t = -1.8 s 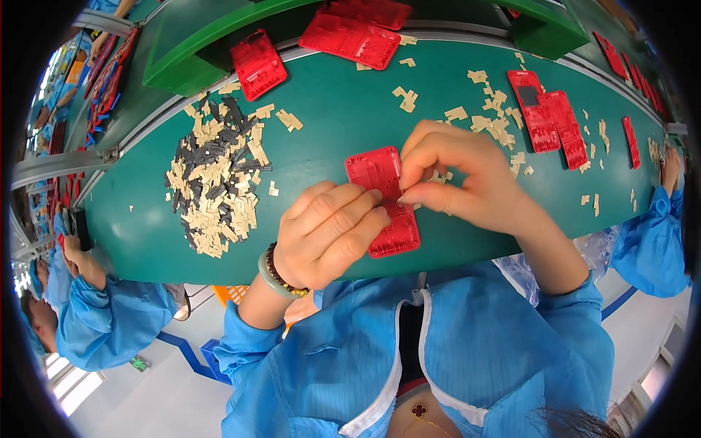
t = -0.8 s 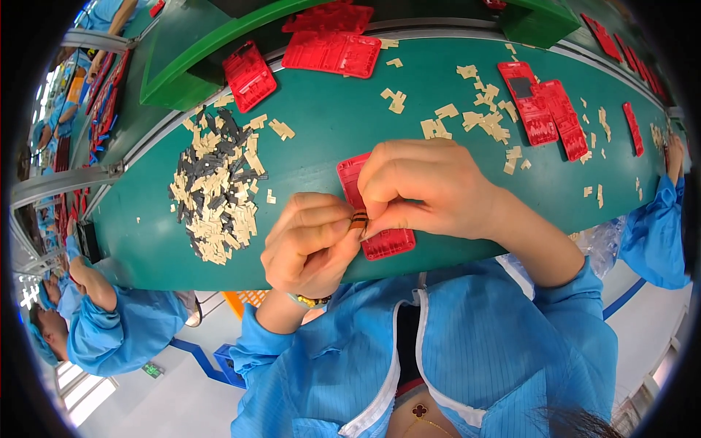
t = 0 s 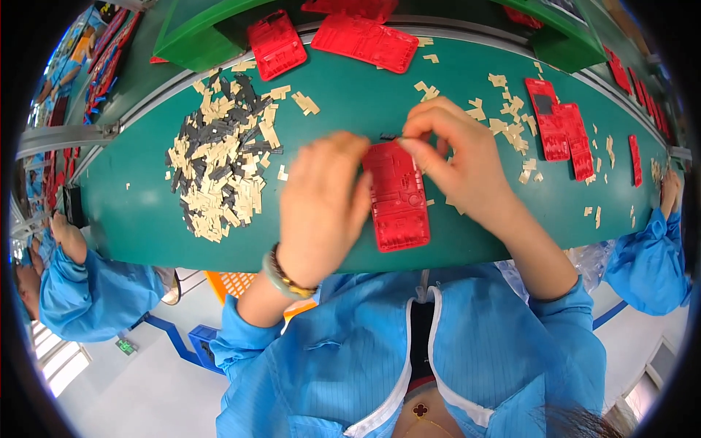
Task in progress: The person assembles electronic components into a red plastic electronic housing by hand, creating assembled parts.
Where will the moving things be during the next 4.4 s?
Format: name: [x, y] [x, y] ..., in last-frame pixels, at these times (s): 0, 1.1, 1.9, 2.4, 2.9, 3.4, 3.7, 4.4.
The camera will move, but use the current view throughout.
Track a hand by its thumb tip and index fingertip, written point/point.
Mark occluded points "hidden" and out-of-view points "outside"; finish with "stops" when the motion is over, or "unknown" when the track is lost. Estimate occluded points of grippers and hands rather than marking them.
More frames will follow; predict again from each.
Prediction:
red plastic housing: [395, 196] [394, 208] [395, 207] [410, 205] [381, 209] [98, 72] stops
red plastic housing: hidden hidden hidden hidden [137, 61] [151, 62] [137, 75] [416, 202]
small black adhesive strip: [389, 138] [396, 164] [388, 165] [389, 161] [390, 156] hidden hidden hidden
left hand: [360, 180]/[361, 144] [405, 228]/[402, 189] [403, 224]/[400, 185] [404, 198]/[405, 156] [413, 265]/[411, 206] [161, 60]/[150, 53] [161, 67]/[155, 63] [342, 262]/[323, 222]
right hand: [402, 151]/[410, 142] [402, 160]/[413, 170] [402, 167]/[406, 165] [430, 215]/[428, 192] [427, 259]/[424, 248] [366, 203]/[338, 181] [405, 199]/[384, 180] [413, 248]/[388, 212]

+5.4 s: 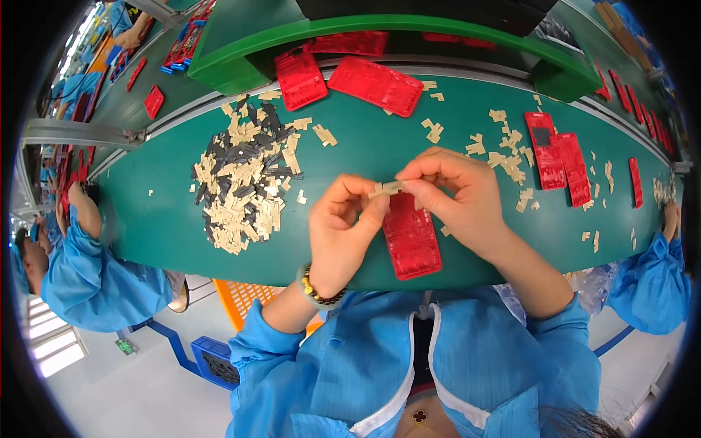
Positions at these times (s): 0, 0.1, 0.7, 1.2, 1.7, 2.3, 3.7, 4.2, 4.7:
small black adhesive strip: [388, 188] [396, 198] hidden hidden [429, 305] [415, 243] [397, 190] [399, 185] [396, 177]
left hand: [384, 198]/[382, 192] [393, 209]/[393, 207] [360, 214]/[360, 214] [382, 238]/[372, 236] [425, 312]/[426, 305] [406, 262]/[415, 246] [409, 247]/[407, 215] [409, 237]/[408, 200] [416, 222]/[413, 181]
right hand: [406, 188]/[401, 170] [416, 197]/[409, 178] [390, 220]/[402, 212] [388, 254]/[394, 241] [453, 219]/[447, 216] [419, 261]/[438, 245] [405, 187]/[411, 190] [430, 203]/[431, 189] [431, 280]/[430, 267]

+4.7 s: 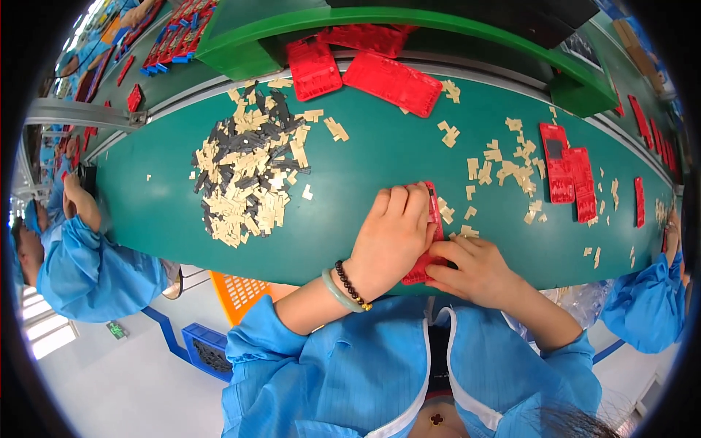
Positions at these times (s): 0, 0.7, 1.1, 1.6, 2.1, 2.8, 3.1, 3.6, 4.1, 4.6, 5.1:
red plastic housing: [427, 234] [326, 226] [104, 115] hidden hidden hidden hidden hidden hidden hidden hidden
red plastic housing: hidden [212, 33] [212, 33] [144, 69] [421, 232] stops
red plastic housing: [392, 83] [392, 83] [392, 83] [392, 83] [392, 83] [488, 50] [494, 55] stops
small black adhesive strip: [409, 177] [406, 162] hidden hidden hidden hidden hidden hidden hidden hidden hidden
small black adhesive strip: hidden hidden hidden hidden hidden [332, 129] [353, 144] [408, 184] [415, 192] [422, 233] [426, 231]
left hand: [424, 224]/[424, 182] [407, 296]/[420, 229] [172, 73]/[160, 48] [157, 61]/[148, 57] [334, 134]/[337, 103] [327, 134]/[330, 120] [329, 133]/[332, 123] [383, 207]/[410, 205] [408, 201]/[417, 197] [414, 244]/[418, 230] [409, 246]/[423, 229]
right hand: [435, 283]/[435, 270] [432, 269]/[435, 239] [398, 229]/[377, 194] [418, 222]/[402, 194] [417, 231]/[399, 195] [476, 83]/[462, 53] [427, 227]/[411, 202] [413, 193]/[393, 161] [423, 205]/[429, 186] [473, 176]/[477, 165] [432, 246]/[442, 231]

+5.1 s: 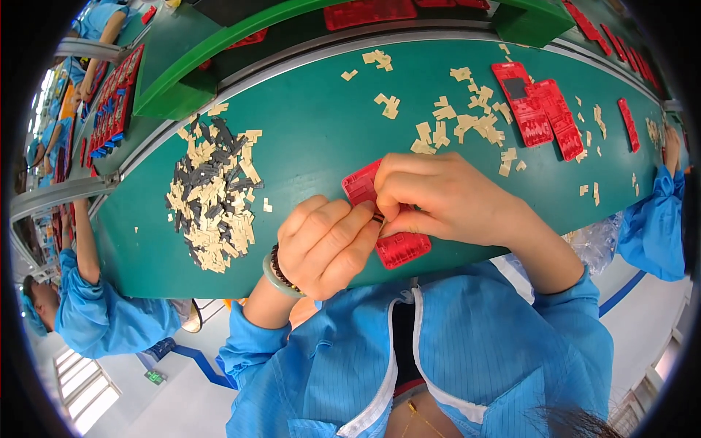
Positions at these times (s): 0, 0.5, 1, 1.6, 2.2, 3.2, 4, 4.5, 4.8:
red plastic housing: [387, 215] [387, 215] [387, 215] [392, 214] [389, 217] [326, 223] [108, 145] stops
small black adhesive strip: [378, 218] [357, 189] [340, 184] [378, 175] [369, 177] [376, 151] hidden hidden hidden
left hand: [366, 236]/[370, 218] [341, 199]/[340, 178] [314, 176]/[313, 147] [389, 237]/[384, 199] [386, 234]/[383, 199] [406, 273]/[401, 212] [183, 80]/[186, 71] [179, 84]/[179, 78] [162, 89]/[161, 85]
right hand: [391, 230]/[395, 214] [432, 176]/[432, 164] [349, 207]/[351, 172] [381, 169]/[389, 172] [375, 172]/[383, 173] [425, 255]/[425, 235] [401, 230]/[384, 221] [400, 242]/[378, 234] [426, 226]/[409, 215]

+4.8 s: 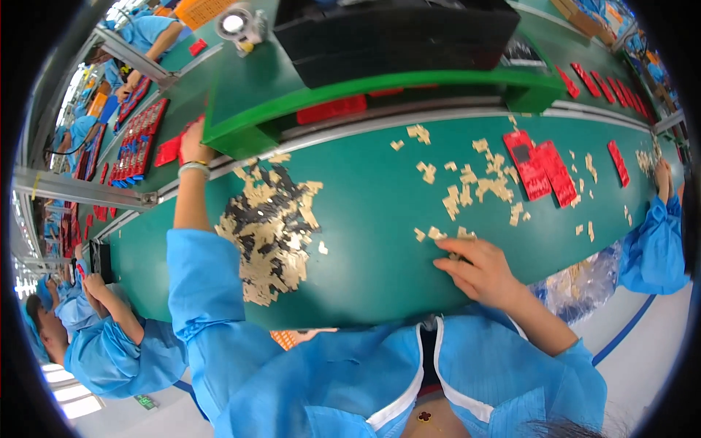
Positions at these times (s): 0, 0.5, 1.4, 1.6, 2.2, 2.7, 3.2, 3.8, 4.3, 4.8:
red plastic housing: [331, 108] [325, 107] [385, 211] [390, 230] [411, 249] [411, 249] [411, 249] [411, 249] [411, 249] [415, 270]
small black adhesive strip: hidden hidden hidden [313, 224] [366, 254] [384, 261] [427, 278] [420, 264] [419, 246] [419, 231]
left hand: [212, 125]/[210, 121] [333, 122]/[346, 99] [297, 223]/[303, 207] [303, 225]/[304, 214] [359, 271]/[360, 258] [380, 268]/[381, 262] [412, 289]/[419, 271] [407, 283]/[415, 266] [403, 249]/[416, 228] [416, 294]/[414, 260]
right hand: [453, 270]/[442, 261] [444, 272]/[430, 267] [431, 275]/[415, 258] [425, 279]/[408, 263] [372, 252]/[361, 244] [390, 267]/[388, 254] [469, 211]/[475, 204] [425, 275]/[436, 257] [464, 234]/[471, 227] [425, 222]/[426, 226]

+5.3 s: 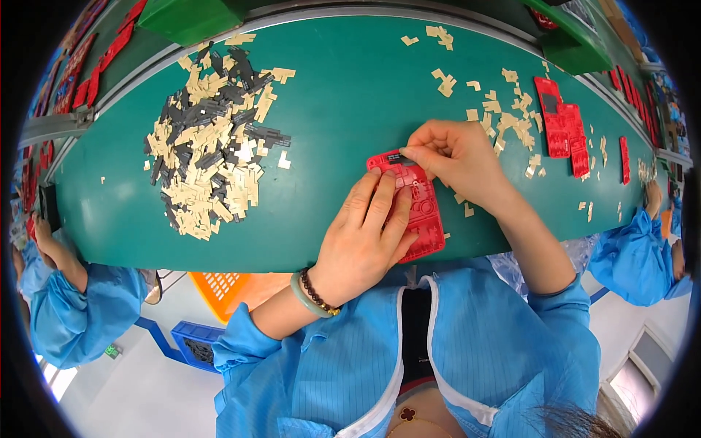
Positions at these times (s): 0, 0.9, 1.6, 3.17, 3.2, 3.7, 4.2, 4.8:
red plastic housing: [409, 205] [406, 207] [392, 204] [122, 40] [122, 40] hidden hidden hidden
red plastic housing: hidden hidden hidden [140, 5] [142, 5] [148, 14] [435, 189] [401, 208]
left hand: [405, 234]/[408, 192] [398, 232]/[404, 189] [394, 221]/[397, 180] [171, 7]/outside [173, 1]/outside [161, 11]/[160, 2] [333, 189]/[334, 167] [274, 168]/[284, 141]
right hand: [405, 152]/[409, 155] [400, 156]/[404, 157] [416, 185]/[411, 165] [423, 244]/[412, 227] [423, 243]/[412, 226] [421, 247]/[409, 230] [419, 218]/[406, 184] [404, 232]/[379, 208]

